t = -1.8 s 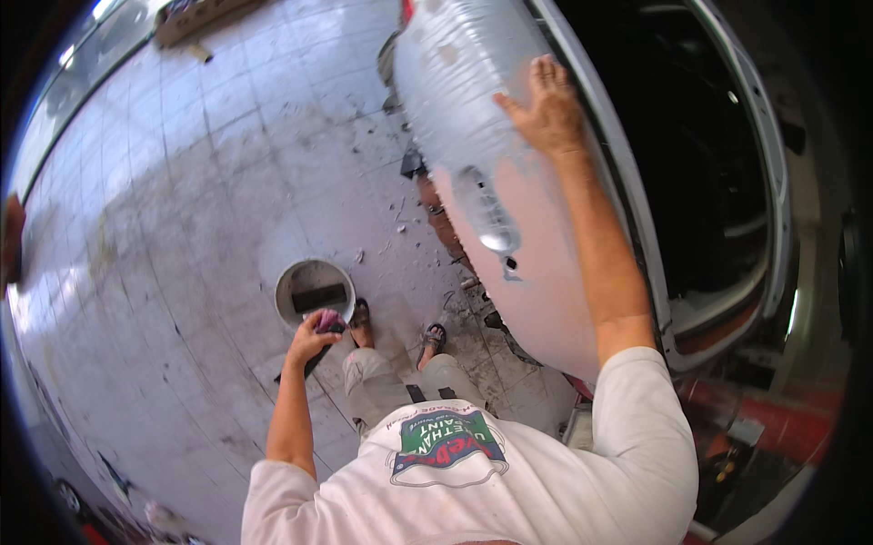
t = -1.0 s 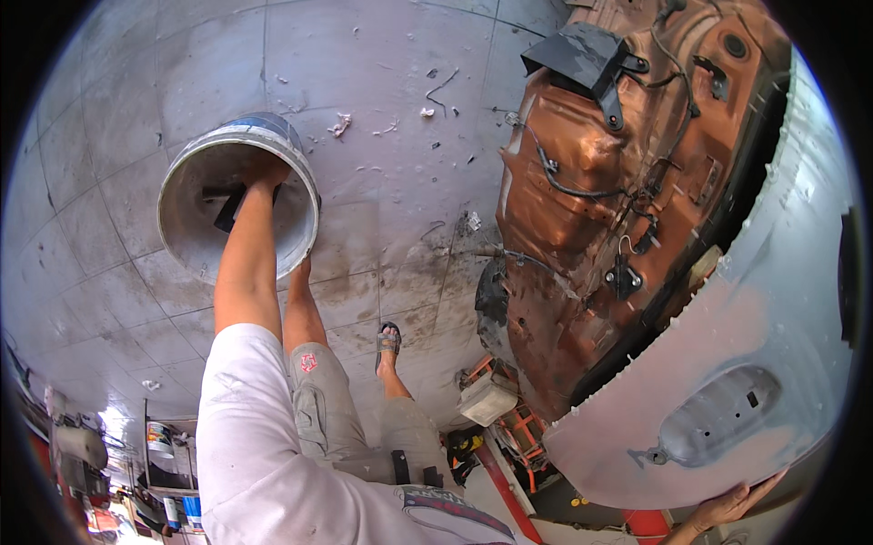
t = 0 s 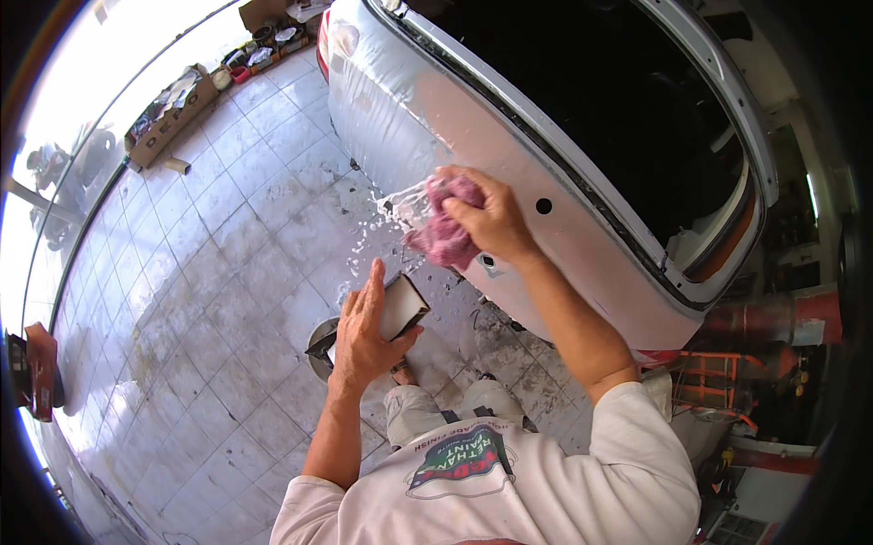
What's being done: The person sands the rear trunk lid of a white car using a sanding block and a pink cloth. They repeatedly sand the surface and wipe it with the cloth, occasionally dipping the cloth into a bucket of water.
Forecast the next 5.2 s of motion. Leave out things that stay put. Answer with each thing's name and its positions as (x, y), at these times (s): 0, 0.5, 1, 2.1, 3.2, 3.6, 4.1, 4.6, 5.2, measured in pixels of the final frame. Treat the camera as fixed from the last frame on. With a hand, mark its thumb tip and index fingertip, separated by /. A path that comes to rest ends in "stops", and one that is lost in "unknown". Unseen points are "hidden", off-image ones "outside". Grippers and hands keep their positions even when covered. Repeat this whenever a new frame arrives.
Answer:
pink cloth: (450, 222) (462, 105) (564, 233) (586, 458) (714, 270) (717, 272) (717, 272) (717, 281) (716, 265)
sanding block with black sandpaper: (386, 316) (332, 423) (394, 488) (600, 467) (622, 329) (621, 319) (623, 326) (587, 341) (662, 316)
left hand: (413, 330)/(377, 260) (340, 401)/(300, 377) (395, 463)/(372, 458) (610, 465)/(584, 464) (643, 309)/(611, 314) (634, 301)/(614, 300) (636, 307)/(619, 305) (598, 321)/(572, 324) (671, 308)/(664, 306)
right hand: (446, 201)/(439, 170) (454, 123)/(453, 86) (564, 251)/(557, 233) (587, 481)/(560, 462) (707, 282)/(719, 263) (716, 276)/(720, 263) (714, 277)/(719, 266) (716, 285)/(720, 273) (713, 269)/(716, 261)

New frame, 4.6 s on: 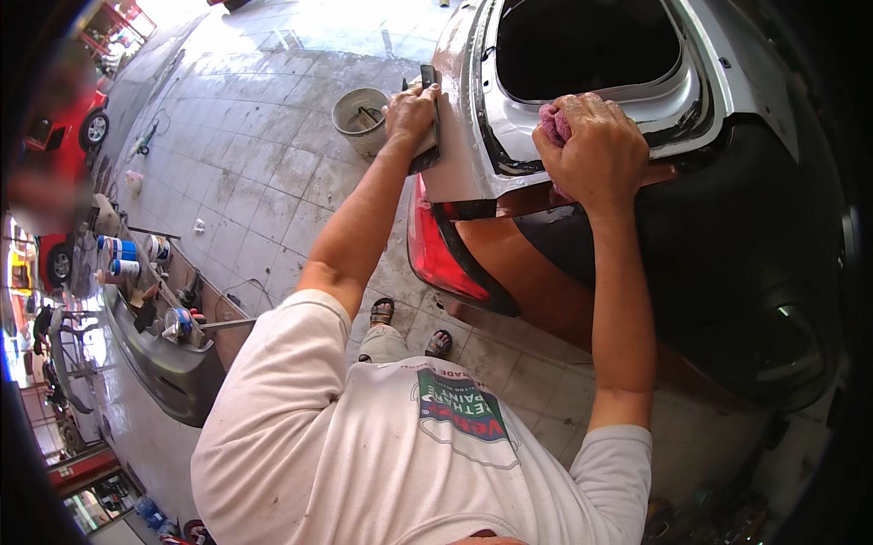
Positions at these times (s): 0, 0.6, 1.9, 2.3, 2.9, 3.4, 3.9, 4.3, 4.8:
pink cloth: (554, 127) (577, 140) (595, 151) (599, 159) (595, 160) (491, 92) (492, 90) (485, 68) (486, 38)
sanding block with black sandpaper: (424, 123) (482, 171) (468, 81) (472, 49) (482, 43) (494, 26) (520, 3) (493, 7) (460, 41)
left hand: (438, 90)/(429, 86) (505, 196)/(494, 159) (481, 69)/(471, 54) (487, 33)/(479, 25) (496, 33)/(487, 24) (507, 25)/(505, 11) (528, 4)/outside (498, 14)/(507, 2) (449, 53)/(466, 38)
right hand: (544, 122)/(561, 110) (570, 134)/(580, 124) (607, 164)/(613, 140) (610, 179)/(620, 155) (607, 174)/(619, 158) (513, 95)/(525, 89) (512, 95)/(523, 90) (501, 76)/(513, 68) (493, 41)/(509, 39)

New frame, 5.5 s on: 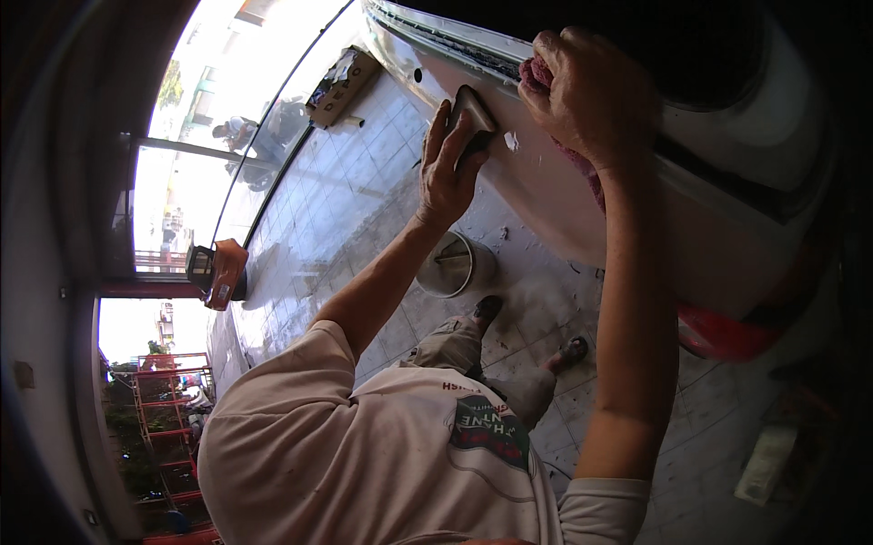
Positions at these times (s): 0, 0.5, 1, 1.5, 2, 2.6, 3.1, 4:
pink cloth: (539, 79) (622, 119) (437, 28) (490, 47) (479, 36) (480, 46) stops
sanding block with black sandpaper: (468, 125) (389, 46) (424, 71) (429, 74) (428, 70) (419, 62) (395, 142) (381, 109)
left hand: (483, 154)/(467, 116) (413, 47)/(399, 22) (454, 63)/(446, 36) (457, 73)/(435, 39) (438, 48)/(415, 30) (416, 34)/(396, 29) (394, 121)/(397, 112) (357, 88)/(375, 73)
right hand: (530, 72)/(547, 54) (629, 89)/(627, 72) outside (499, 60)/(500, 25) (487, 46)/(494, 25) (412, 18)/outside outside (363, 80)/(367, 73)

